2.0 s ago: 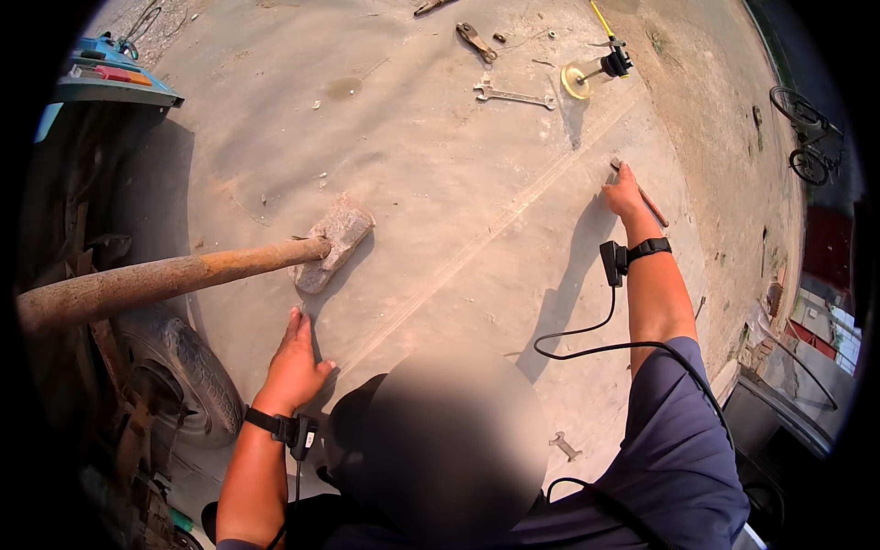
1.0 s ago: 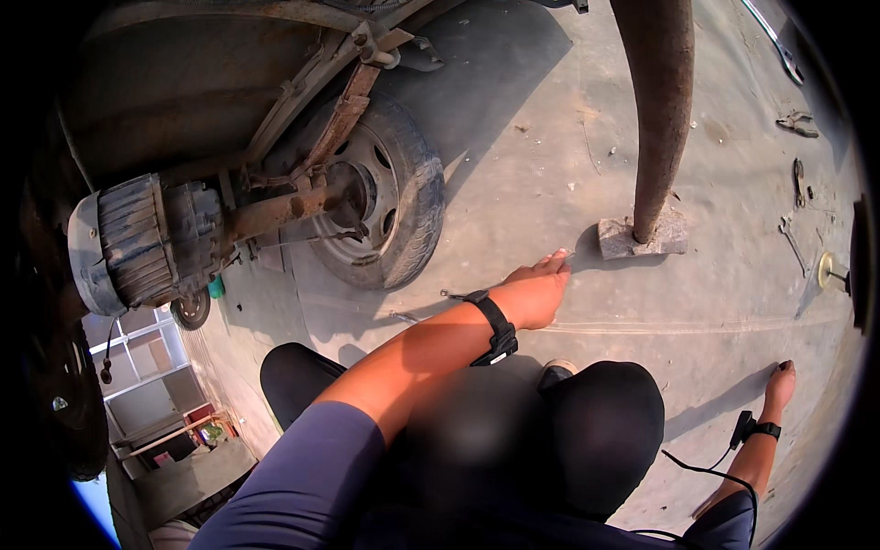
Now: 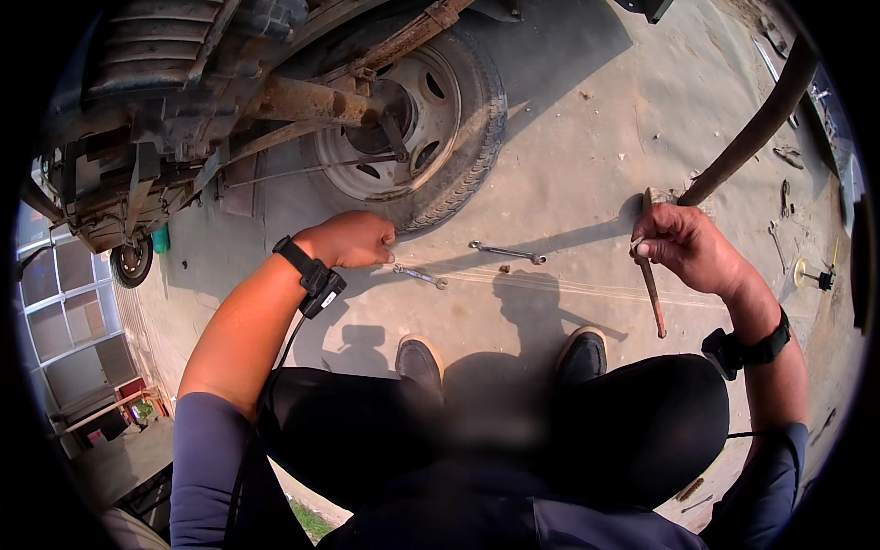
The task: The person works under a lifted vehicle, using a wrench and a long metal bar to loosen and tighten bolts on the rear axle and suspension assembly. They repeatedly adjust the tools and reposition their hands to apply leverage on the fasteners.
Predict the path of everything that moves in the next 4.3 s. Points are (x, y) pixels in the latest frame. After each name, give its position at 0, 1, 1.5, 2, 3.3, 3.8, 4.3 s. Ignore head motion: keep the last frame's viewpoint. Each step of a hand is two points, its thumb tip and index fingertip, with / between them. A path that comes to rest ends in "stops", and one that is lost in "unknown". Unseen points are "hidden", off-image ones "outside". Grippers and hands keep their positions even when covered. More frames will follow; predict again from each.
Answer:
long red metal chisel: (652, 291) (599, 235) stops
silver open-end wrench: (419, 276) (423, 277) (422, 286) (385, 215) (384, 149) stops
silver offset ring wrench: (507, 253) (497, 253) (493, 241) (462, 100) (427, 111) (420, 118) (408, 135)
left hand: (388, 262)/(384, 245) (394, 280)/(397, 271) (400, 279)/(402, 278) (363, 222)/(365, 233) (395, 173)/(382, 175) stops
right hand: (642, 249)/(642, 247) (510, 261)/(506, 246) (510, 251)/(507, 243) (482, 82)/(482, 98) (451, 115)/(449, 113) (445, 132)/(440, 123) (425, 150)/(420, 137)

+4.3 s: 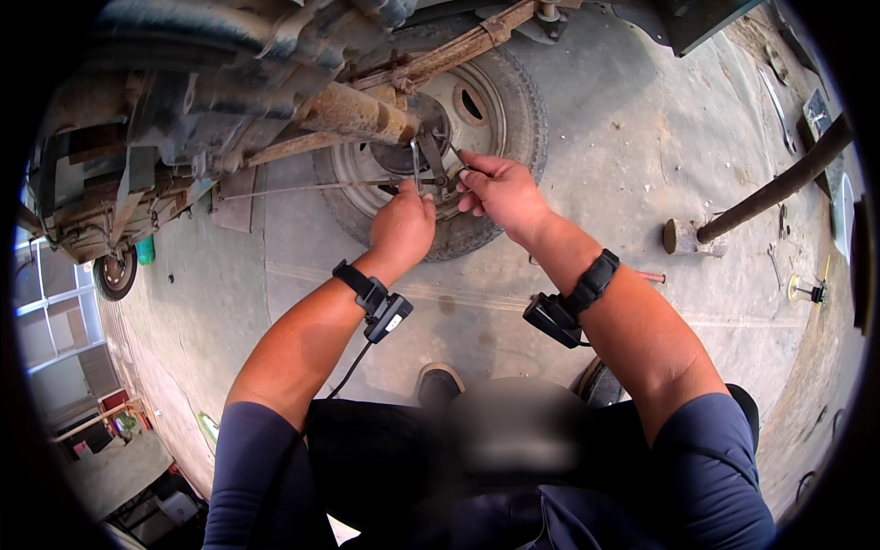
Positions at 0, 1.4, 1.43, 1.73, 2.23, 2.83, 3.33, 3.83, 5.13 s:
silver offset ring wrench: (461, 159) (448, 146) (446, 146) (449, 144) (449, 145) (455, 145) (458, 150) (460, 152) (462, 139)
right hand: (466, 175)/(457, 159) (460, 164)/(453, 146) (460, 164)/(452, 146) (459, 156)/(451, 141) (461, 167)/(457, 154) (472, 170)/(473, 169) (479, 177)/(472, 164) (478, 171)/(475, 167) (477, 151)/(477, 149)

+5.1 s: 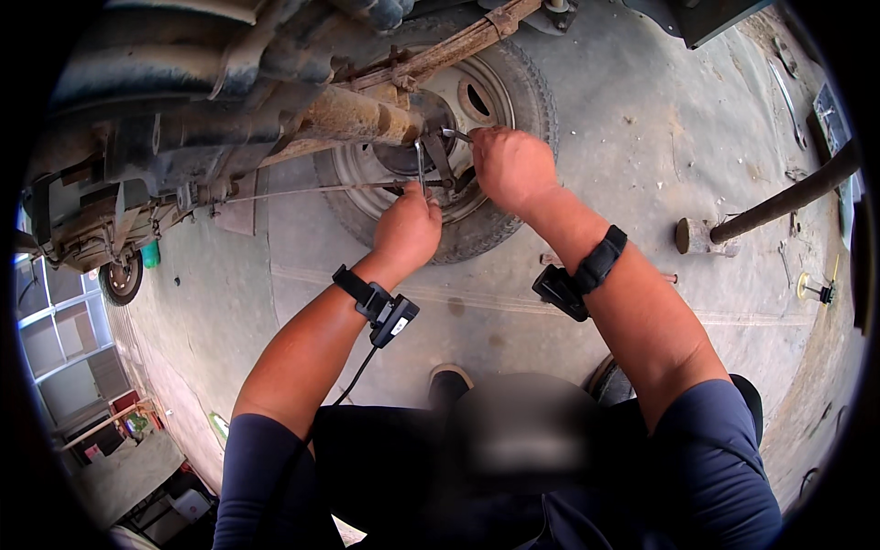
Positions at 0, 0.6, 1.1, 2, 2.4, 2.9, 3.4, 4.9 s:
silver offset ring wrench: (467, 137) (448, 125) (461, 109) (466, 133) (469, 142) (466, 141) (463, 145) (444, 137)
right hand: (484, 150)/(483, 148) (449, 130)/(453, 117) (451, 117)/(456, 110) (462, 142)/(459, 134) (464, 151)/(458, 137) (461, 150)/(456, 137) (455, 151)/(454, 140) (455, 138)/(459, 144)

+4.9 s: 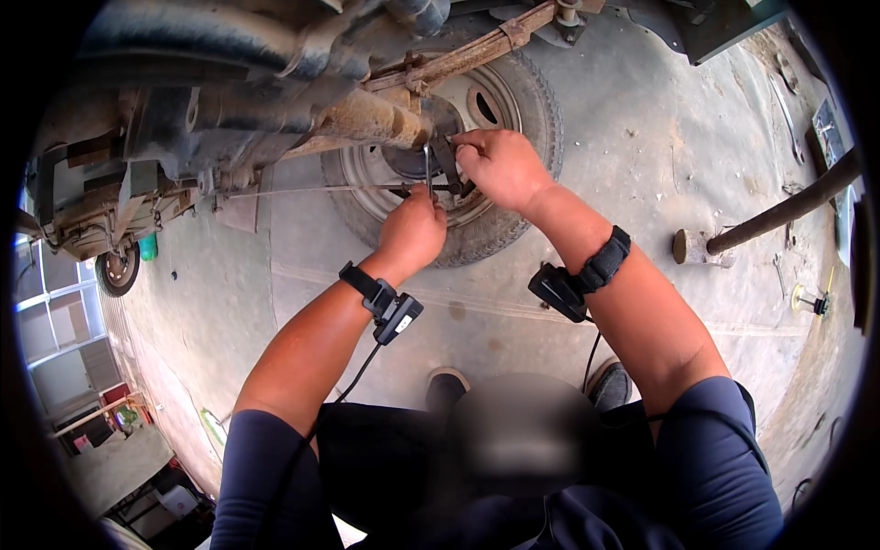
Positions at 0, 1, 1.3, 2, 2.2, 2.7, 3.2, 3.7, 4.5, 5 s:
silver offset ring wrench: (452, 143) (458, 147) (463, 153) (473, 141) (469, 139) (453, 129) (448, 113) (447, 119) (474, 152) (532, 160)
right hand: (464, 144)/(466, 150) (460, 164)/(456, 163) (471, 177)/(468, 153) (495, 158)/(492, 154) (493, 153)/(490, 150) (464, 123)/(465, 123) (456, 107)/(459, 99) (452, 122)/(456, 114) (505, 190)/(487, 156) (557, 170)/(549, 167)

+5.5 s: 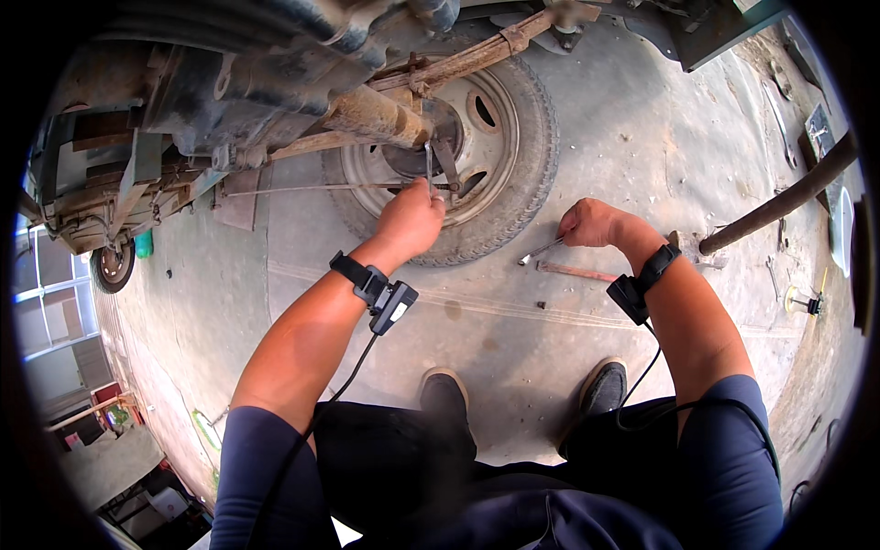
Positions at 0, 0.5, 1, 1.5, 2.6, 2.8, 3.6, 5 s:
silver offset ring wrench: (547, 247) (537, 214) (495, 191) (489, 195) (495, 110) (491, 125) (478, 117) (465, 154)
right hand: (568, 240)/(561, 237) (521, 192)/(538, 200) (455, 132)/(467, 143) (452, 134)/(461, 146) (506, 96)/(501, 106) (501, 102)/(498, 115) (474, 110)/(473, 124) (460, 133)/(474, 140)

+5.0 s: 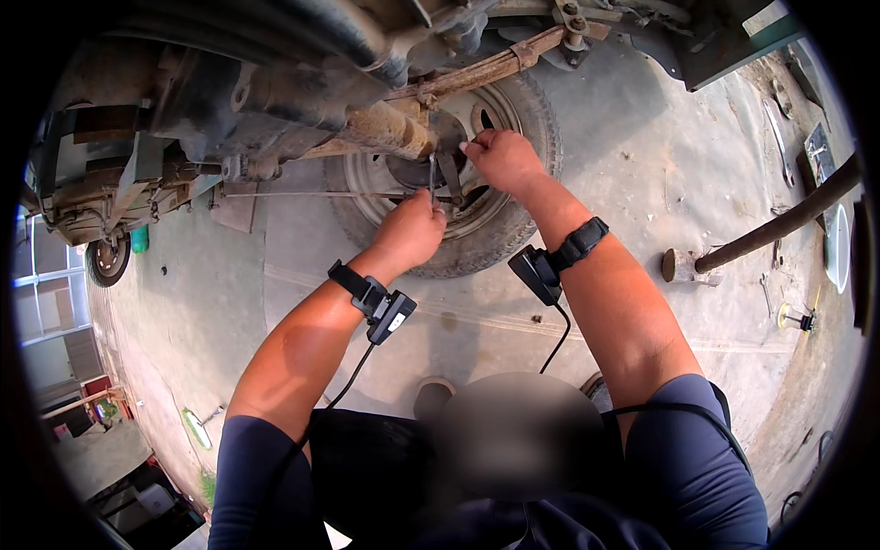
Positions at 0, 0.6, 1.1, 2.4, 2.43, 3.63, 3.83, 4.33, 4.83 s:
silver open-end wrench: (432, 181) (434, 184) (435, 182) (434, 182) (435, 182) (431, 183) (433, 183) (425, 205) (469, 303)
left hand: (439, 208)/(428, 208) (437, 212)/(427, 209) (437, 212)/(430, 207) (437, 211)/(428, 207) (437, 211)/(427, 207) (435, 210)/(425, 205) (435, 211)/(427, 206) (429, 226)/(423, 223) (453, 304)/(450, 297)
right hand: (465, 146)/(478, 152) (455, 148)/(461, 154) (455, 147)/(461, 155) (457, 147)/(460, 152) (458, 146)/(460, 152) (455, 144)/(461, 152) (459, 148)/(465, 152) (457, 144)/(458, 147) (455, 143)/(458, 149)

